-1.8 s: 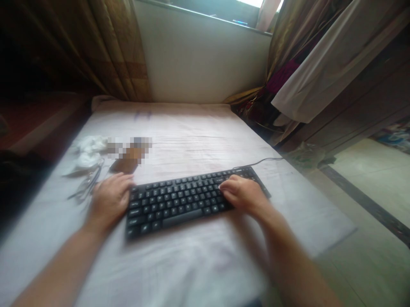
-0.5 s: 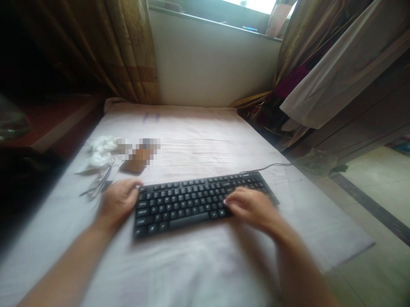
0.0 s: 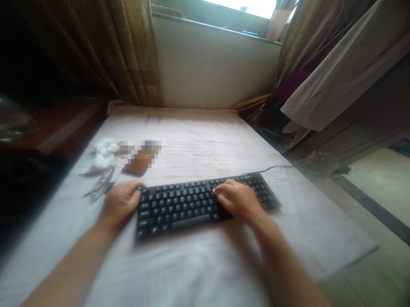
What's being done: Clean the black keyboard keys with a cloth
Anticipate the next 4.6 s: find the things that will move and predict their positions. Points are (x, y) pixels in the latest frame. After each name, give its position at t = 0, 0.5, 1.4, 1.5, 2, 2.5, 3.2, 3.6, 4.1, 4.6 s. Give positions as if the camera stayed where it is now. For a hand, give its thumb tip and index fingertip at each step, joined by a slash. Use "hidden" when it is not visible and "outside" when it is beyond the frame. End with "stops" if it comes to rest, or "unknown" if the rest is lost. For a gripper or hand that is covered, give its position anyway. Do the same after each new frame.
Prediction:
small white cleaning cloth: (215, 190) (218, 201) (220, 209) (220, 209) (221, 221) (214, 210) (211, 210) (228, 203) (221, 191) (198, 201)
left hand: (137, 190)/(144, 189) (138, 191)/(144, 189) (138, 190)/(144, 189) (138, 190)/(144, 189) (138, 190)/(144, 189) (130, 186)/(138, 181) (139, 189)/(146, 184) stops
right hand: (218, 193)/(214, 193) (223, 202)/(217, 204) (227, 211)/(219, 211) (228, 213)/(220, 212) (230, 224)/(224, 227) (220, 213)/(214, 214) (217, 211)/(210, 213) (232, 204)/(227, 205) (226, 194)/(220, 193) (204, 201)/(197, 203)

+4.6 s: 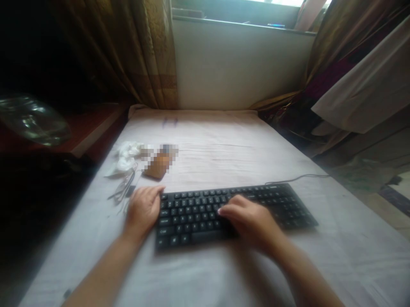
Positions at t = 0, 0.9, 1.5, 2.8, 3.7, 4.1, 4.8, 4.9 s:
small white cleaning cloth: (220, 211) (261, 209) (240, 210) (226, 220) (220, 211) (218, 214) (212, 209) (213, 212)
left hand: (157, 194)/(163, 188) (158, 202)/(166, 193) (163, 207)/(172, 202) (166, 206)/(171, 202) stops
right hand: (227, 212)/(218, 214) (265, 212)/(258, 209) (242, 210)/(237, 208) (235, 223)/(226, 222) (227, 211)/(219, 214) (225, 215)/(218, 219) (218, 210)/(211, 210) (219, 212)/(213, 214)

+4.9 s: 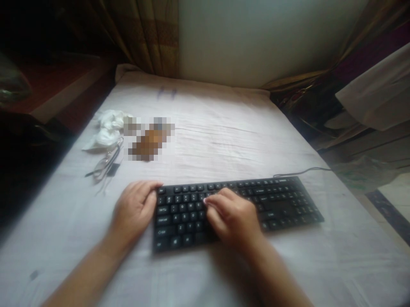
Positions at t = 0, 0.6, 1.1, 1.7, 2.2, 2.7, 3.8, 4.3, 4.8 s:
small white cleaning cloth: (206, 201) (202, 198) (201, 204) (209, 217) (205, 222) (198, 224) (194, 237) (169, 239) hidden
right hand: (212, 203)/(205, 204) (209, 204)/(200, 201) (209, 207)/(201, 207) (218, 216)/(209, 222) (215, 222)/(207, 227) (210, 225)/(201, 229) (207, 235)/(200, 243) (179, 238)/(174, 245) (149, 215)/(137, 212)

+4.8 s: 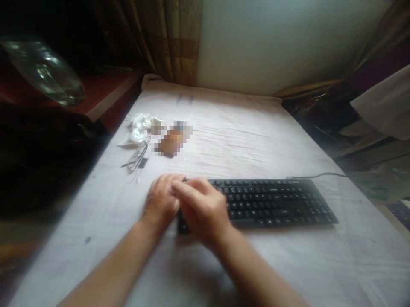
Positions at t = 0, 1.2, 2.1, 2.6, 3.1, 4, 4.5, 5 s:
small white cleaning cloth: hidden (182, 231) (216, 230) (237, 216) (229, 214) (215, 198) (219, 213) (208, 205)
right hand: (182, 196)/(172, 194) (193, 231)/(189, 236) (226, 233)/(218, 234) (246, 218)/(238, 218) (235, 214)/(229, 214) (222, 202)/(217, 202) (224, 212)/(218, 214) (214, 209)/(210, 209)

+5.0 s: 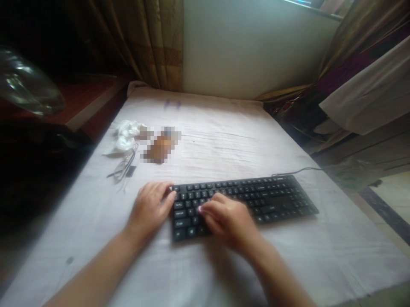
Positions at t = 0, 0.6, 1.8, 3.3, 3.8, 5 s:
small white cleaning cloth: (199, 209) (178, 204) (181, 218) (206, 211) (196, 189) (259, 183)
right hand: (206, 212)/(202, 212) (181, 205)/(179, 206) (185, 218)/(182, 221) (210, 211)/(208, 213) (202, 191)/(195, 191) (266, 186)/(259, 185)

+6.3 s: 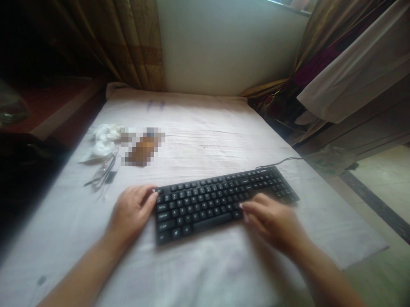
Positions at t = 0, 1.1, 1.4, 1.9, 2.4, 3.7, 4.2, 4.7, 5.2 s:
small white cleaning cloth: (242, 206) (234, 201) (237, 209) (225, 186) (228, 200) (215, 190) (224, 209) (215, 193) (215, 206)
right hand: (250, 209)/(242, 209) (240, 203)/(234, 204) (245, 213)/(238, 213) (231, 190)/(226, 190) (233, 201)/(228, 202) (220, 194)/(216, 194) (232, 211)/(225, 211) (222, 197)/(216, 196) (224, 208)/(216, 208)

